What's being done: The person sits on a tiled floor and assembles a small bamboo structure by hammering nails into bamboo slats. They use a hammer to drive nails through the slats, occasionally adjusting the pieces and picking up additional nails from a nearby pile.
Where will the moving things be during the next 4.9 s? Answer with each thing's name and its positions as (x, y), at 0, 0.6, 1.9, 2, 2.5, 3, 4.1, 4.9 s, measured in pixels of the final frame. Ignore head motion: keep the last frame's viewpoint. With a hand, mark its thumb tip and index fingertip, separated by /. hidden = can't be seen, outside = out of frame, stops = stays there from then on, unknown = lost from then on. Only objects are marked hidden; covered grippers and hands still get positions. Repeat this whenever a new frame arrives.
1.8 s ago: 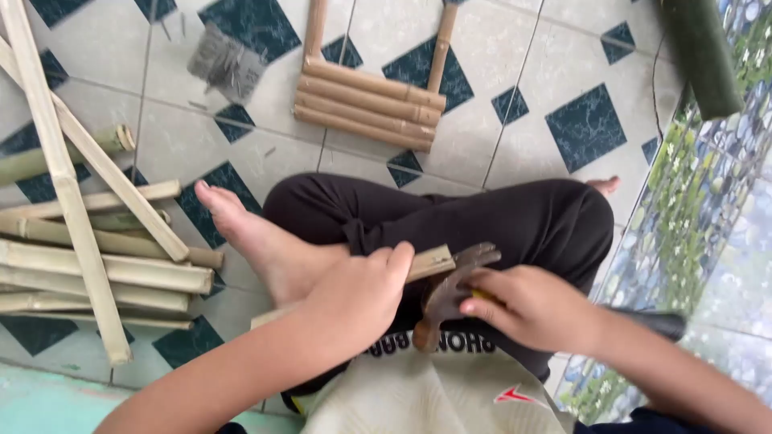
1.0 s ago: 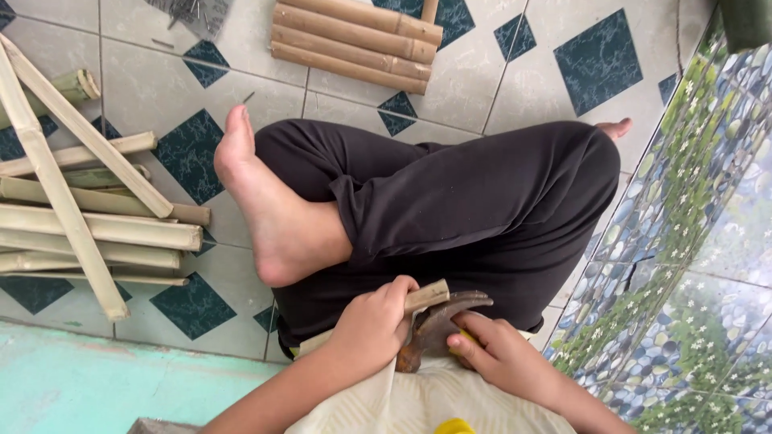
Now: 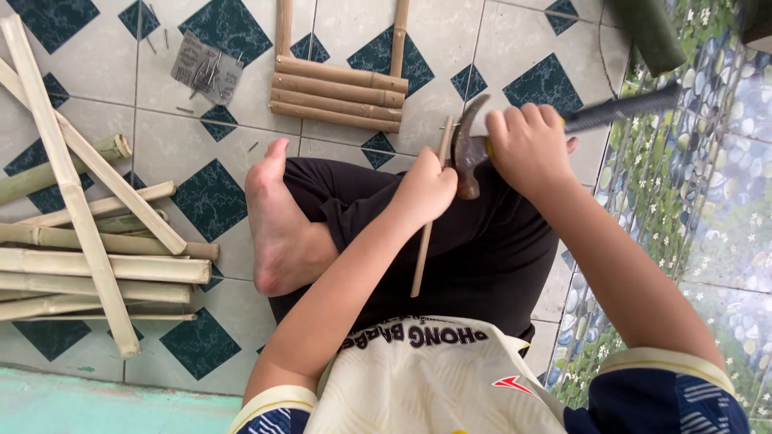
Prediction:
claw hammer with yellow and black handle: (549, 128) (510, 114) (506, 103) (501, 100) (510, 92) (501, 99) (517, 108) (527, 90)
short split bamboo slat with a nail: (431, 207) (415, 155) (392, 173) (394, 173) (392, 177) (400, 130) (416, 130) (418, 137)
left hand: (445, 170)/(442, 165) (432, 120)/(427, 122) (401, 124)/(410, 148) (404, 129)/(401, 146) (403, 125)/(419, 148) (423, 97)/(408, 113) (420, 145)/(411, 160) (420, 149)/(412, 168)
right hand: (497, 132)/(501, 125) (467, 117)/(475, 102) (461, 117)/(465, 103) (458, 118)/(461, 99) (463, 110)/(463, 99) (462, 97)/(472, 90) (474, 94)/(482, 90) (481, 91)/(486, 96)

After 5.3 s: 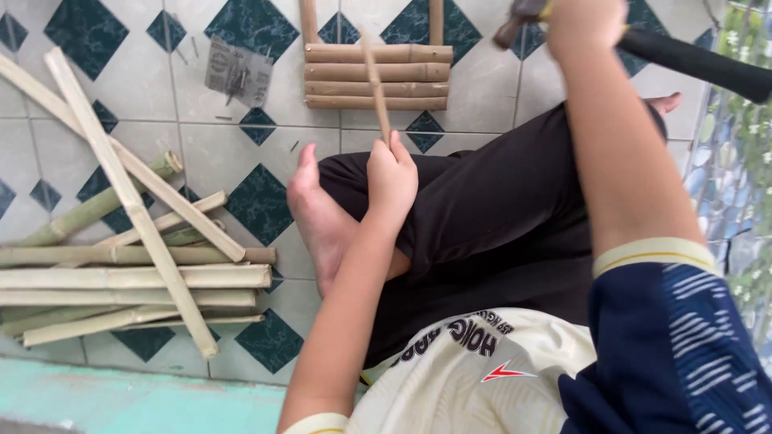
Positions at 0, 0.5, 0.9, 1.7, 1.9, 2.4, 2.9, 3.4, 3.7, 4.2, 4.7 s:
claw hammer with yellow and black handle: (618, 39) (578, 36) (568, 15) (549, 8) (554, 9) (534, 20) (524, 21) (534, 41) (553, 25) (553, 27) (537, 7)
short split bamboo slat with a nail: (384, 123) (402, 105) (422, 106) (423, 105) (422, 104) (418, 106) (406, 113) (422, 79) (429, 96) (362, 74) (410, 64)
left hand: (392, 136)/(398, 151) (411, 133)/(408, 135) (416, 146)/(411, 133) (415, 147)/(408, 132) (413, 150)/(408, 140) (424, 141)/(420, 144) (408, 148)/(397, 159) (425, 106)/(418, 108) (433, 124)/(429, 129) (375, 103)/(376, 106) (410, 105)/(409, 97)
right hand: (517, 42)/(518, 41) (515, 37)/(524, 26) (506, 28)/(503, 23) (502, 28)/(496, 24) (510, 34)/(501, 28) (486, 42)/(487, 38) (480, 43)/(481, 39) (487, 30)/(491, 28) (497, 33)/(500, 34) (510, 18)/(505, 2) (481, 10)/(481, 4)

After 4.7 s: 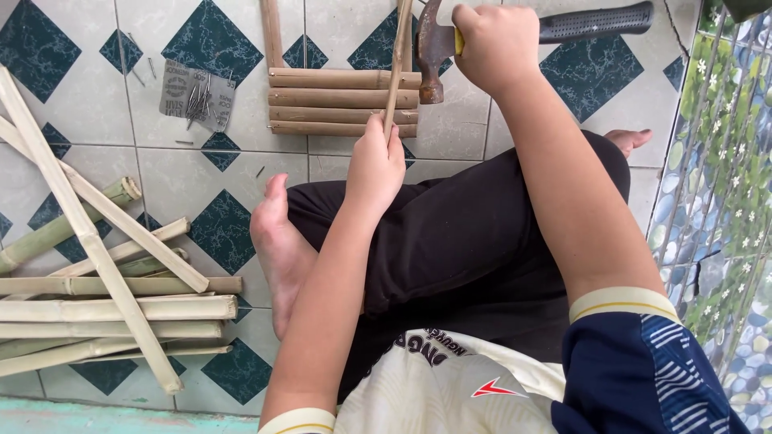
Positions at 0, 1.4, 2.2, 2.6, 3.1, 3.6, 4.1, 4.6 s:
claw hammer with yellow and black handle: (526, 31) (529, 26) (516, 46) (523, 55) (524, 44) (528, 36) (539, 56) (531, 59)
short split bamboo slat with a nail: (393, 89) (410, 98) (378, 115) (392, 98) (374, 90) (382, 89) (361, 82) (339, 61)
left hand: (394, 132)/(392, 122) (400, 154)/(393, 142) (378, 144)/(366, 152) (391, 134)/(389, 135) (374, 134)/(370, 131) (382, 135)/(376, 131) (360, 110)/(347, 126) (347, 57)/(360, 55)
right hand: (468, 32)/(468, 26) (483, 35)/(477, 25) (470, 49)/(469, 48) (468, 44)/(471, 45) (470, 37)/(471, 28) (470, 40)/(466, 34) (485, 28)/(498, 9) (451, 15)/(470, 17)

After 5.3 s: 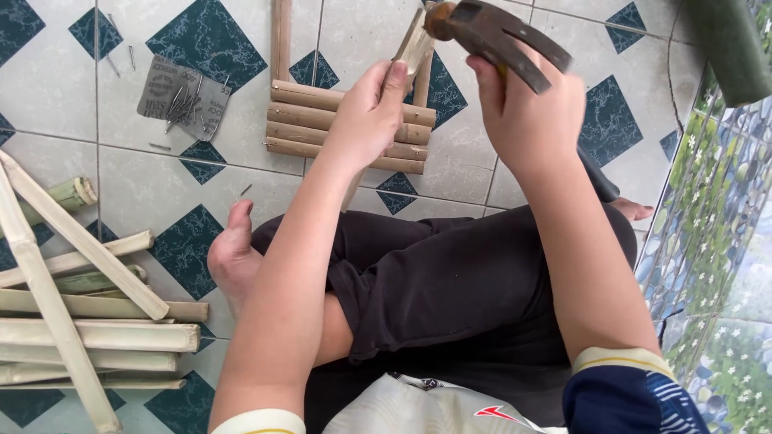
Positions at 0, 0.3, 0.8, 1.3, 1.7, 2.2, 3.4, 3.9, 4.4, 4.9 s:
claw hammer with yellow and black handle: (545, 123) (530, 116) (559, 125) (561, 118) (604, 137) (569, 141) (563, 150) (536, 131) (557, 152) (541, 148)
short split bamboo slat with a nail: (382, 106) (386, 113) (377, 122) (401, 128) (395, 131) (422, 148) (376, 124) (383, 123) (366, 134) (384, 151)
left hand: (402, 65)/(414, 85) (394, 59)/(415, 78) (373, 64)/(400, 77) (414, 75)/(426, 84) (405, 83)/(416, 80) (436, 85)/(454, 78) (383, 88)/(401, 106) (397, 88)/(409, 101) (375, 101)/(391, 111) (402, 124)/(409, 136)
right hand: (480, 53)/(495, 46) (457, 50)/(478, 38) (489, 51)/(506, 40) (467, 40)/(480, 25) (507, 55)/(527, 35) (467, 58)/(495, 42) (479, 107)/(513, 95) (452, 71)/(478, 65) (461, 90)/(484, 73) (444, 82)/(476, 73)

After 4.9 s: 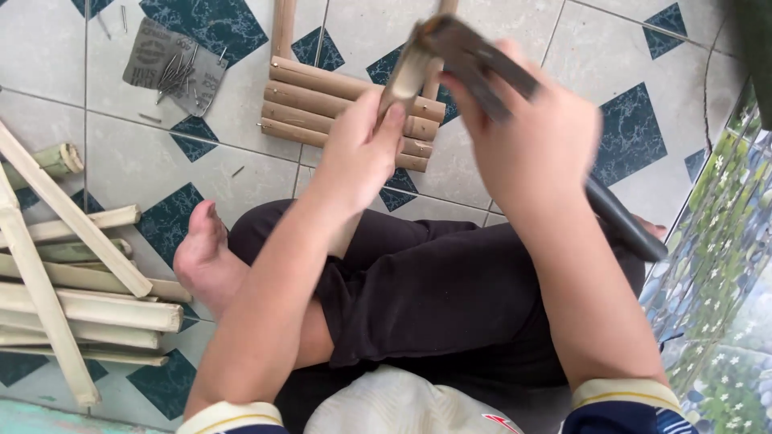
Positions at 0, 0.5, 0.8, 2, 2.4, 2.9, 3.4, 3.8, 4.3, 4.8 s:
claw hammer with yellow and black handle: (552, 154) (565, 156) (552, 159) (553, 129) (567, 113) (583, 124) (557, 131) stops
short split bamboo slat with a nail: (379, 139) (375, 152) (385, 159) (358, 115) (358, 105) (355, 114) (355, 109) (366, 112) (358, 135) (362, 122)
left hand: (400, 109)/(407, 123) (390, 121)/(399, 133) (402, 128)/(409, 144) (390, 95)/(389, 92) (404, 89)/(394, 71) (417, 95)/(395, 93) (396, 85)/(376, 91) (391, 108)/(381, 82) (387, 117)/(377, 96) (384, 112)/(370, 99)
right hand: (449, 66)/(486, 57) (454, 74)/(479, 70) (452, 84)/(479, 71) (486, 85)/(488, 63) (515, 84)/(520, 63) (539, 84)/(551, 63) (493, 39)/(472, 56) (421, 78)/(437, 67) (435, 76)/(425, 62) (406, 81)/(398, 74)

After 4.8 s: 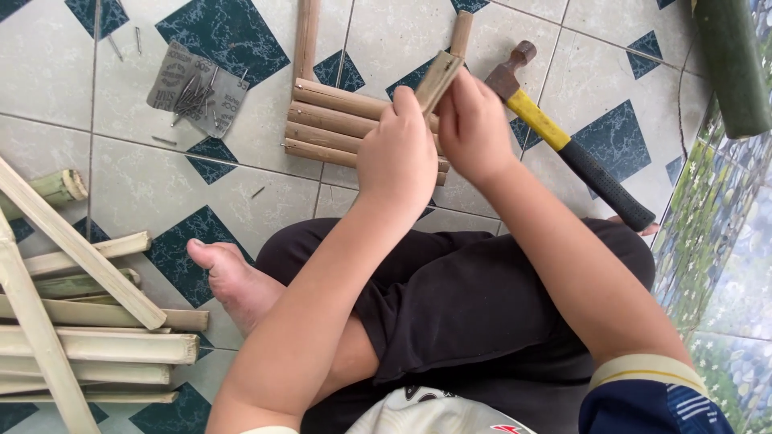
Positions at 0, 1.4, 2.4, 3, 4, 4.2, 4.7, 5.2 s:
claw hammer with yellow and black handle: (560, 142) (560, 142) (560, 142) (572, 142) (534, 104) (521, 110) (557, 91) (593, 80)
short split bamboo slat with a nail: (401, 133) (397, 139) (394, 134) (373, 101) (416, 140) (416, 142) (385, 142) (379, 142)
left hand: (422, 124)/(410, 111) (427, 117)/(417, 126) (425, 111)/(414, 124) (392, 96)/(384, 83) (455, 121)/(438, 97) (449, 108)/(434, 97) (436, 120)/(413, 108) (436, 136)/(430, 103)
right hand: (445, 95)/(440, 88) (439, 90)/(450, 89) (433, 97)/(447, 97) (522, 129)/(536, 118) (503, 68)/(512, 65) (482, 74)/(503, 75) (509, 68)/(512, 60) (528, 71)/(524, 60)

